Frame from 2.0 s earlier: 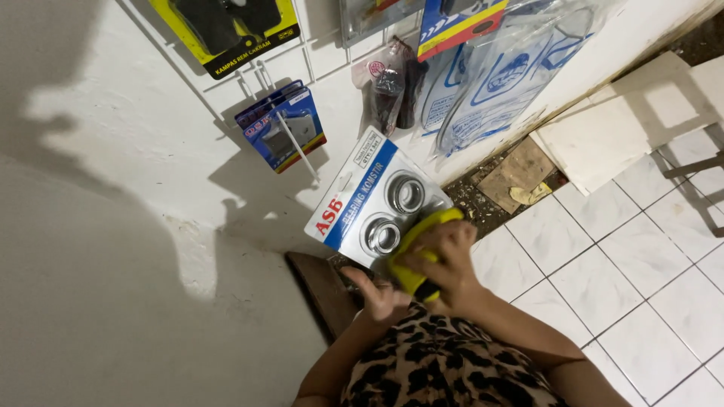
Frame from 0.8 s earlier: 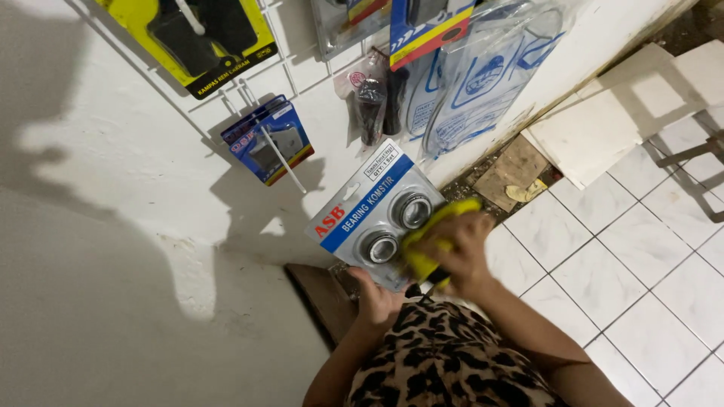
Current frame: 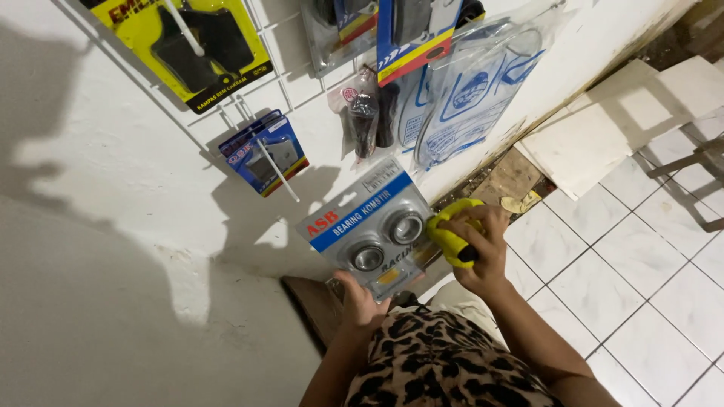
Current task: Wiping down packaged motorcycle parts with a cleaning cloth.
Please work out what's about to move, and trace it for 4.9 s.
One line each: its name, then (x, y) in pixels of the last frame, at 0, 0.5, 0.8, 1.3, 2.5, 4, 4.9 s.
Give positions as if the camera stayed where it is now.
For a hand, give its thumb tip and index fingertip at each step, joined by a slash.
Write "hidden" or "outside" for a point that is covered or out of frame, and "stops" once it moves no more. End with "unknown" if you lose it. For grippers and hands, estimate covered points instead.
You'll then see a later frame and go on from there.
ASB bearing blister pack: (373, 231) (378, 229) (403, 236) (414, 233) (435, 233) (390, 221) (384, 233)
yellow and black cleaning cloth: (455, 233) (459, 229) (472, 212) (465, 216) (426, 244) (430, 255) (423, 261)
left hand: (363, 283)/(353, 245) (353, 276)/(355, 243) (351, 267)/(391, 241) (371, 274)/(415, 271) (369, 283)/(411, 264) (344, 264)/(369, 251) (379, 286)/(364, 263)
right hand: (450, 247)/(438, 223) (451, 248)/(445, 220) (452, 218)/(458, 199) (446, 222)/(450, 202) (401, 267)/(401, 242) (423, 293)/(408, 250) (402, 262)/(414, 245)

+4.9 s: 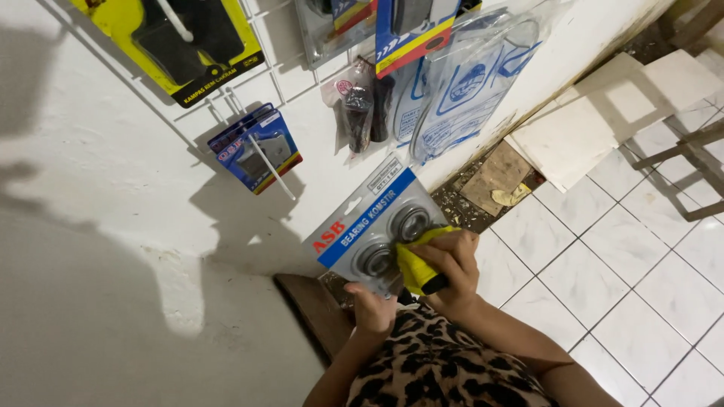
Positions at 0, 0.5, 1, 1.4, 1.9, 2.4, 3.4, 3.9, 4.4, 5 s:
ASB bearing blister pack: (382, 232) (382, 228) (363, 227) (361, 218) (365, 216) (376, 222) (366, 220) (367, 227) (349, 229) (347, 227)
yellow and black cleaning cloth: (423, 261) (428, 255) (450, 229) (423, 272) (430, 268) (448, 258) (426, 287) (410, 294) stops
left hand: (378, 285)/(363, 263) (393, 292)/(348, 274) (389, 284)/(338, 254) (393, 281)/(347, 252) (403, 282)/(350, 248) (351, 265)/(370, 234) (360, 274)/(356, 247) (387, 295)/(382, 282) (365, 284)/(374, 271) (337, 291)/(376, 260)
right hand: (402, 262)/(414, 245) (407, 263)/(411, 248) (431, 235)/(436, 217) (404, 280)/(410, 262) (411, 270)/(418, 257) (435, 270)/(438, 246) (422, 308)/(409, 273) (401, 304)/(392, 277) (406, 313)/(398, 285) (403, 307)/(397, 281)

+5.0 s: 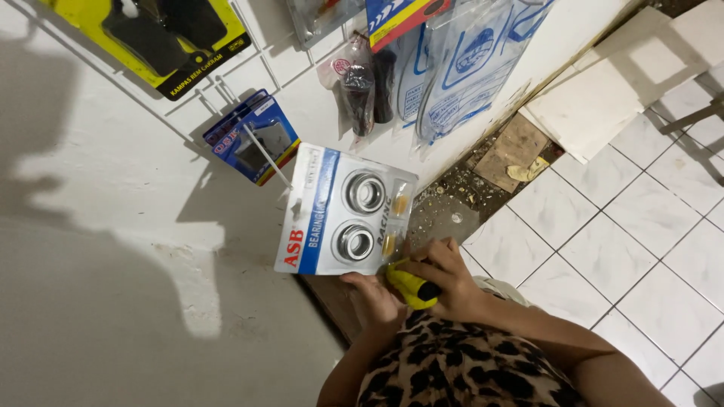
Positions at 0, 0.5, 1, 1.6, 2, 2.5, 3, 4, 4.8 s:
ASB bearing blister pack: (348, 215) (378, 216) (379, 214) (381, 222) (384, 226) (377, 223) (406, 221) (419, 218) (437, 213)
yellow and black cleaning cloth: (412, 282) (435, 232) (419, 253) (430, 251) (431, 252) (429, 250) (484, 209) (457, 221) (422, 245)
left hand: (342, 280)/(380, 246) (414, 289)/(366, 278) (405, 291)/(358, 264) (397, 288)/(367, 272) (393, 281)/(377, 280) (392, 288)/(381, 282) (370, 267)/(385, 240) (382, 262)/(385, 278) (401, 267)/(411, 270)
right hand: (404, 294)/(397, 268) (409, 240)/(423, 212) (401, 258)/(404, 238) (411, 251)/(420, 227) (414, 251)/(423, 230) (412, 253)/(414, 230) (471, 199)/(479, 184) (443, 233)/(439, 212) (407, 255)/(397, 239)

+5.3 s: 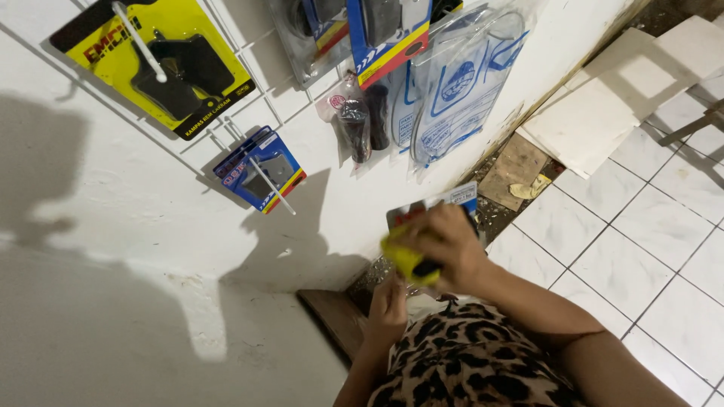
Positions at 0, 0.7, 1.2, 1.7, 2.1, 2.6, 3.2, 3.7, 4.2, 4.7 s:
ASB bearing blister pack: (433, 232) (427, 236) (434, 231) (434, 231) (417, 237) (415, 237) (414, 235) (409, 234) (415, 232) (422, 229)
yellow and black cleaning cloth: (414, 251) (451, 205) (418, 253) (418, 253) (442, 227) (468, 227) (460, 225) (452, 226) (438, 242) (413, 270)
left hand: (405, 283)/(412, 291) (400, 284)/(408, 287) (403, 286)/(411, 285) (399, 288)/(401, 283) (386, 281)/(390, 292) (371, 272)/(402, 256) (393, 290)/(379, 284) (373, 279)/(390, 279) (387, 285)/(389, 278) (400, 294)/(394, 279)
right hand: (399, 262)/(394, 239) (434, 207)/(439, 184) (409, 265)/(400, 237) (406, 274)/(393, 245) (435, 234)/(434, 204) (457, 233)/(454, 208) (450, 235)/(444, 211) (438, 235)/(434, 217) (429, 248)/(424, 229) (406, 294)/(390, 271)

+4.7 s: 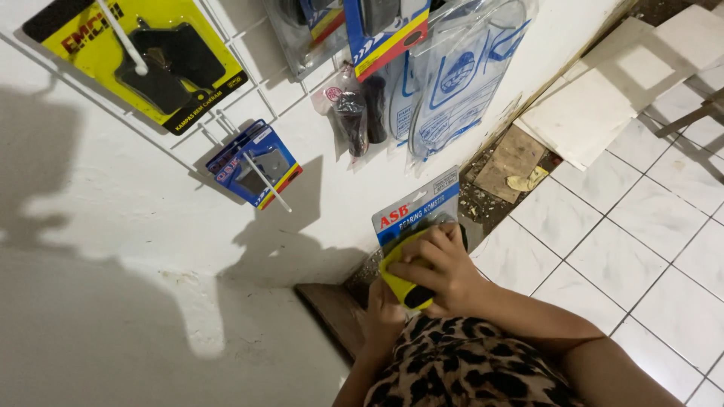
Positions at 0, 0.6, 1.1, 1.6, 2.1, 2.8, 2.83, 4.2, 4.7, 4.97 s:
ASB bearing blister pack: (421, 226) (416, 228) (413, 229) (396, 227) (384, 222) (389, 224) (388, 226) (428, 231) (414, 230) (421, 229)
yellow and black cleaning cloth: (412, 269) (434, 241) (438, 234) (469, 227) (429, 253) (443, 245) (446, 244) (434, 244) (436, 237) (425, 249)
left hand: (398, 292)/(391, 276) (393, 281)/(389, 272) (388, 286)/(387, 275) (360, 272)/(384, 247) (358, 276)/(383, 251) (402, 297)/(365, 268) (402, 298)/(363, 267) (398, 279)/(407, 268) (392, 285)/(384, 273) (393, 276)/(403, 288)
right hand: (405, 293)/(388, 270) (423, 253)/(415, 228) (426, 241)/(421, 222) (462, 224)/(452, 205) (412, 261)/(415, 240) (426, 242)/(433, 228) (428, 241)/(434, 225) (413, 251)/(413, 229) (422, 244)/(422, 219) (411, 254)/(409, 232)

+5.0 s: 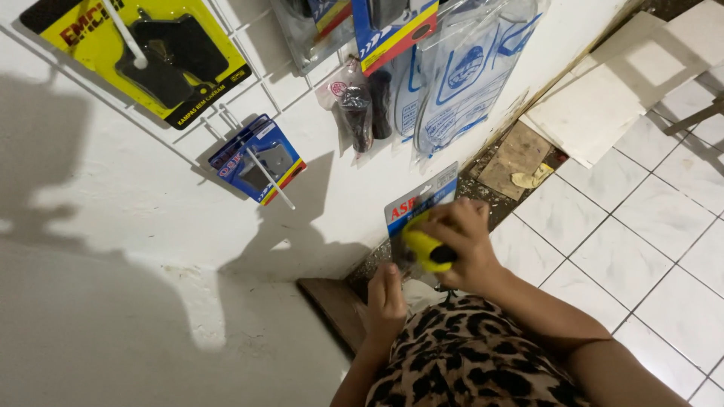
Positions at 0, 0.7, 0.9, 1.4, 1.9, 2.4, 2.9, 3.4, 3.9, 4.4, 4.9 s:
ASB bearing blister pack: (423, 224) (423, 222) (423, 226) (424, 222) (417, 224) (413, 226) (402, 225) (396, 216) (404, 222) (390, 222) (384, 229)
yellow and black cleaning cloth: (428, 244) (415, 258) (415, 252) (411, 268) (434, 237) (443, 234) (472, 215) (438, 249) (434, 236) (427, 260) (427, 258)
left hand: (395, 271)/(404, 282) (395, 276)/(402, 265) (397, 283)/(387, 265) (397, 276)/(399, 261) (389, 271)/(403, 282) (389, 280)/(392, 275) (369, 277)/(389, 266) (377, 281)/(374, 274) (370, 273)/(383, 291) (374, 288)/(367, 280) (371, 291)/(379, 292)
right hand: (414, 249)/(412, 228) (402, 265)/(397, 246) (401, 260)/(400, 240) (406, 280)/(394, 261) (421, 243)/(418, 220) (425, 236)/(427, 218) (464, 224)/(459, 196) (412, 259)/(416, 230) (417, 235)/(423, 211) (407, 265)/(413, 239) (406, 255)/(409, 236)

